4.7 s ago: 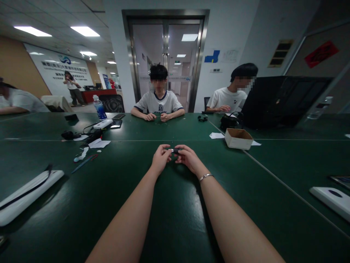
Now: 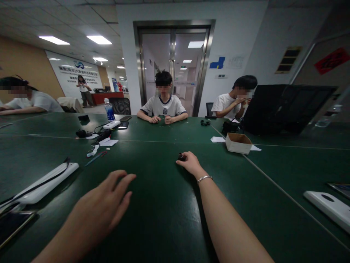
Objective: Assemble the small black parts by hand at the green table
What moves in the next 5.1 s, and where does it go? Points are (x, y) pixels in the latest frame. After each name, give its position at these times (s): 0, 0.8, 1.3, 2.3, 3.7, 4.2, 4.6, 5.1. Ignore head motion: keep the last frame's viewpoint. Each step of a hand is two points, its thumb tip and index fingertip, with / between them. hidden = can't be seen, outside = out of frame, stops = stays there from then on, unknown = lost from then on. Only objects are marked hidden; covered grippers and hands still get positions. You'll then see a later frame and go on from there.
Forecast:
small black part with metal tip: (182, 157) (177, 155) (176, 153) stops
left hand: (123, 195)/(133, 177) (173, 154)/(174, 152) (172, 153)/(172, 152) (172, 150)/(172, 154) (173, 151)/(173, 151) (173, 150)/(172, 154) (173, 150)/(171, 155) (172, 149)/(170, 156)
right hand: (176, 162)/(180, 158) (173, 157)/(174, 155) (178, 154)/(177, 149) (179, 154)/(178, 149) (178, 148)/(178, 150) (178, 149)/(178, 151) (177, 150)/(178, 150) (176, 152)/(177, 149)

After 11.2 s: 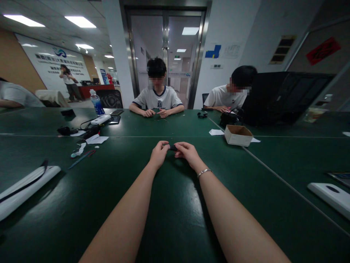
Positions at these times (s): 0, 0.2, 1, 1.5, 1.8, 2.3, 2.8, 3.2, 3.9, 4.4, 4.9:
right hand: (174, 145)/(175, 145) (174, 146)/(174, 146) (174, 146)/(174, 146) (174, 146)/(175, 145) (174, 147)/(174, 145) (173, 150)/(175, 138) (173, 147)/(172, 146) (174, 152)/(172, 147) stops

